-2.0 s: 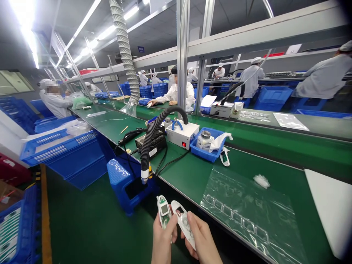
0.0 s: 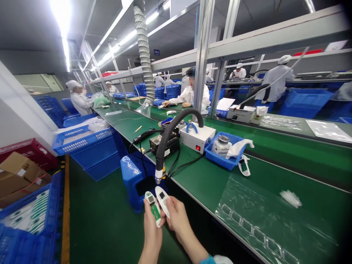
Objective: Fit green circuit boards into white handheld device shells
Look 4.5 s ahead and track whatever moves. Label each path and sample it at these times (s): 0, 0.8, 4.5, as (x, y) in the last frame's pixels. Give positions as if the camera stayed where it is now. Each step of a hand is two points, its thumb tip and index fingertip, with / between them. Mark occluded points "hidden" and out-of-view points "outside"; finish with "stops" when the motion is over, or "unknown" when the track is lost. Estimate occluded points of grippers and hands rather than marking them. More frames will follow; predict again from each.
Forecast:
right hand: (164, 196)/(160, 203) (164, 197)/(159, 206) (319, 162)/(303, 156)

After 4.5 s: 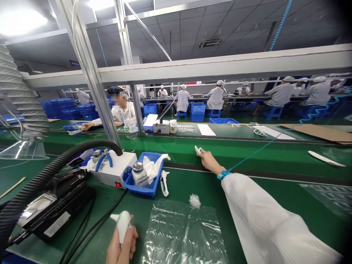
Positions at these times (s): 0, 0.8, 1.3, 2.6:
white thermometer body with green circuit board: hidden (119, 232) (124, 231) outside
white thermometer body with green circuit board: (199, 151) (214, 190) stops
right hand: (203, 159)/(197, 156) (257, 240)/(251, 240) (252, 237)/(250, 239) outside

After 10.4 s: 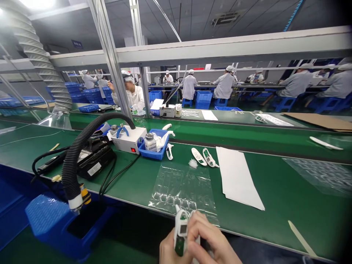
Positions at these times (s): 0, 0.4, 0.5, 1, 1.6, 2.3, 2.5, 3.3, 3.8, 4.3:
white thermometer body with green circuit board: (181, 232) (173, 230) (171, 230) (163, 228) (172, 225) (171, 230) (165, 233) (67, 249) (64, 254) (78, 254)
white thermometer front cover: hidden hidden hidden (178, 230) (186, 232) (185, 234) (178, 236) (80, 236) (75, 240) (99, 239)
right hand: (191, 235)/(195, 247) (195, 160)/(194, 165) (193, 165)/(193, 170) (196, 198)/(197, 207) (191, 209)/(192, 219) (186, 218)/(190, 224) (177, 220)/(183, 221) (81, 216)/(80, 234) (77, 222)/(75, 238) (102, 225)/(94, 242)

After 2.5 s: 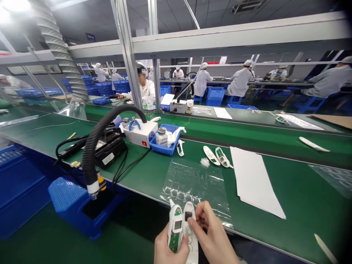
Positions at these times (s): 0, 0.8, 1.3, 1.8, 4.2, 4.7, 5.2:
white thermometer body with green circuit board: (176, 227) (71, 233) (68, 237) (80, 240) hidden hidden (235, 230)
white thermometer front cover: (190, 232) (96, 219) (92, 222) (114, 225) hidden hidden (218, 235)
left hand: (186, 233)/(183, 231) (78, 221)/(95, 219) (72, 225)/(93, 220) (87, 224)/(107, 224) unknown
right hand: (189, 216)/(195, 219) (98, 202)/(95, 218) (94, 206)/(92, 220) (117, 212)/(109, 227) (265, 208)/(255, 204) (270, 202)/(268, 205) (269, 196)/(267, 202)

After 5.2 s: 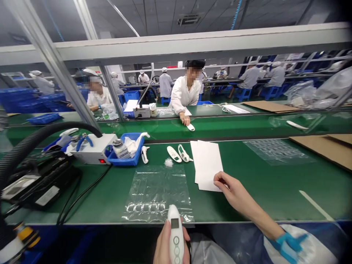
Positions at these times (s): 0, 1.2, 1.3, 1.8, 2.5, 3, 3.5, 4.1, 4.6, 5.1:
white thermometer body with green circuit board: (183, 153) (183, 153) (183, 153) (183, 153) (183, 153) (183, 142) (173, 153) (154, 191) (130, 211) (133, 235)
white thermometer front cover: (174, 154) (174, 154) (174, 154) (174, 154) (174, 154) (174, 154) (174, 154) (174, 154) (173, 155) (158, 232)
white thermometer body with green circuit board: (175, 235) (168, 245) (168, 245) (166, 245) (191, 140) (192, 119) stops
white thermometer front cover: (177, 239) (175, 247) (175, 247) (172, 247) (192, 142) hidden hidden hidden hidden hidden
left hand: (169, 219)/(183, 221) (165, 221)/(183, 238) (165, 221)/(183, 239) (171, 233)/(169, 227) (175, 155)/(178, 155) (182, 143)/(181, 144) (178, 156)/(172, 156) (156, 197)/(151, 199) (134, 215)/(140, 205) (146, 235)/(143, 236)
right hand: (215, 181)/(215, 186) (173, 218)/(175, 230) (173, 218)/(175, 230) (171, 228)/(169, 220) (196, 135)/(195, 138) (193, 130)/(193, 130) (178, 151)/(177, 150) (172, 157)/(173, 162) (176, 156)/(178, 157) (154, 211)/(155, 219)

